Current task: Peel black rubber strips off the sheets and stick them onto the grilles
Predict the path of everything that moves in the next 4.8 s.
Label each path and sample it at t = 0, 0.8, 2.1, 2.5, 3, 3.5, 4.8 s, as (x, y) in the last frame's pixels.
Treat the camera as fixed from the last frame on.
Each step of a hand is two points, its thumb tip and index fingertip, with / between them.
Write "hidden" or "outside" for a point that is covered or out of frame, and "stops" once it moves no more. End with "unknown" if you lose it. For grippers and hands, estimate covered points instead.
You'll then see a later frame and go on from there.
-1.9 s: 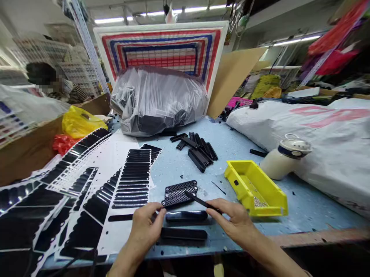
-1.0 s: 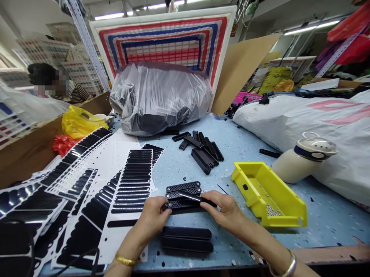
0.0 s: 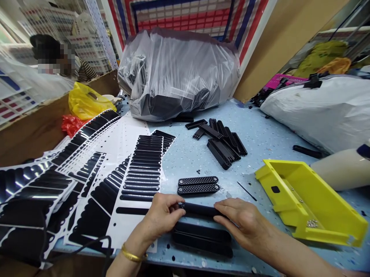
left hand: (183, 211)/(188, 204) (183, 210)/(187, 204) (182, 203)/(187, 206) (185, 201)/(186, 210) (188, 203)/(185, 210) stops
right hand: (217, 213)/(213, 218) (216, 214)/(213, 220) (216, 213)/(215, 223) (216, 214)/(214, 222) (214, 214)/(214, 220) (214, 215)/(207, 209) (216, 217)/(207, 208)

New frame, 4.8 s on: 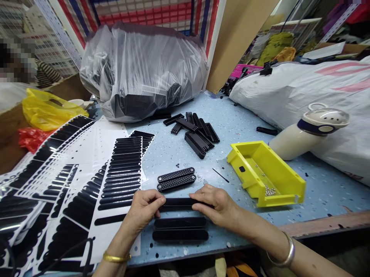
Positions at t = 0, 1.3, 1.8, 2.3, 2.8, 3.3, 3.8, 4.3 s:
black rubber strip: (178, 202) (185, 202) (192, 204) (191, 203) (188, 202) (178, 201) (171, 202) (177, 197)
black plastic grille: (178, 207) (183, 207) (191, 208) (191, 207) (187, 207) (177, 205) (171, 206) (178, 203)
left hand: (167, 198)/(165, 206) (165, 198)/(165, 204) (180, 204)/(183, 196) (177, 204)/(180, 208) (172, 207)/(179, 201) (166, 204)/(169, 200) (166, 205)/(170, 201) (177, 196)/(173, 200)
right hand: (193, 204)/(185, 198) (213, 208)/(209, 201) (201, 208)/(201, 196) (193, 192)/(206, 202) (198, 190)/(199, 196) (184, 188)/(197, 201) (173, 196)/(188, 203) (182, 189)/(186, 201)

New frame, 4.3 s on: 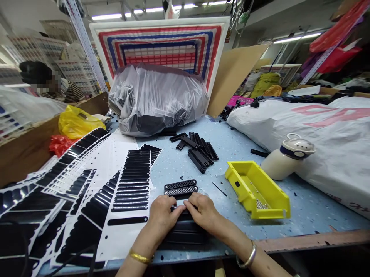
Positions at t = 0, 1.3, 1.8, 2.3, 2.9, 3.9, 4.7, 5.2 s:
black rubber strip: (180, 205) (183, 209) (182, 218) stops
black plastic grille: (182, 211) (183, 214) (182, 220) stops
white sheet of black rubber strips: (132, 193) (132, 193) (132, 193) (132, 193) (133, 194) (132, 196) (115, 200) (122, 197)
black rubber strip: (129, 209) (129, 209) (129, 209) (129, 209) (129, 209) (129, 209) (122, 216) (128, 208)
left hand: (181, 205)/(177, 208) (165, 205)/(166, 216) (137, 217)/(140, 210) (107, 265)/(117, 264) (105, 217)/(106, 210) (112, 207)/(114, 209) (110, 216)/(114, 217) (112, 216)/(115, 217)
right hand: (185, 199)/(189, 211) (200, 203)/(204, 214) (205, 203)/(206, 212) unknown

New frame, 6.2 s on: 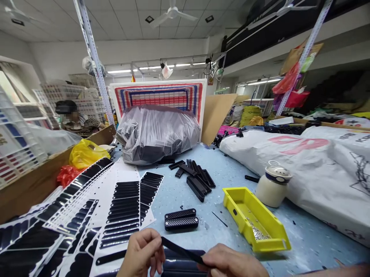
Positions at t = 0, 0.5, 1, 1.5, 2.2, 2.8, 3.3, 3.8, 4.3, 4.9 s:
black rubber strip: (182, 252) (177, 238) (176, 223) (186, 212) (188, 226) (180, 228) stops
black plastic grille: (182, 223) (182, 223) (182, 223) (182, 223) (181, 234) (180, 237) stops
left hand: (165, 232)/(162, 248) (158, 226)/(155, 237) (162, 218)/(159, 227) (162, 218)/(159, 220) (166, 236)/(170, 236) (167, 237)/(171, 235) stops

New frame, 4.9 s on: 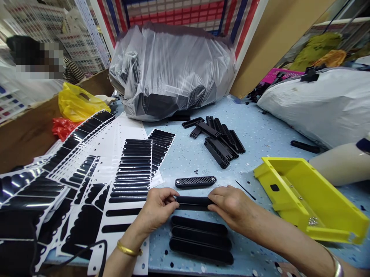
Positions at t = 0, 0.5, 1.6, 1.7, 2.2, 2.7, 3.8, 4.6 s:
black rubber strip: (194, 201) (193, 201) (194, 202) (194, 202) (194, 203) (195, 203) (197, 203) (211, 206)
black plastic grille: (193, 205) (193, 206) (194, 206) (194, 206) (195, 207) (196, 207) (198, 208) (211, 211)
left hand: (178, 204)/(182, 200) (178, 204)/(182, 200) (179, 199)/(180, 197) (179, 199)/(181, 199) (179, 198)/(181, 200) (181, 198)/(181, 200) (182, 199)/(181, 200) (204, 212)/(211, 210)
right hand: (210, 202)/(212, 210) (211, 203)/(212, 211) (211, 206)/(212, 212) (211, 206)/(213, 212) (211, 207)/(205, 206) (213, 208)/(205, 205) (211, 210)/(206, 203) (222, 213)/(219, 203)

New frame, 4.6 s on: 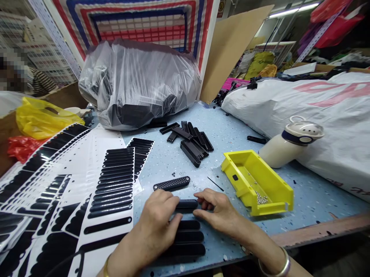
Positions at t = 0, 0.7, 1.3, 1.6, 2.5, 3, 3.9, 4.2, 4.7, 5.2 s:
black rubber strip: (185, 204) (178, 207) stops
thin black pick tool: (215, 183) (211, 184) (192, 202) (188, 202) (186, 202) (185, 204) hidden hidden (194, 195) (201, 191)
left hand: (177, 210)/(183, 208) (180, 212)/(180, 212) (180, 213)/(181, 213) (179, 213)/(179, 215) (179, 213)/(182, 213) stops
right hand: (196, 209)/(193, 199) (216, 184)/(216, 193) (197, 201)/(195, 208) (195, 200)/(191, 207) (192, 200)/(192, 209) (190, 204)/(191, 207) (190, 206)/(190, 208) (191, 207)/(193, 209) (197, 195)/(198, 202) (194, 200)/(197, 211)

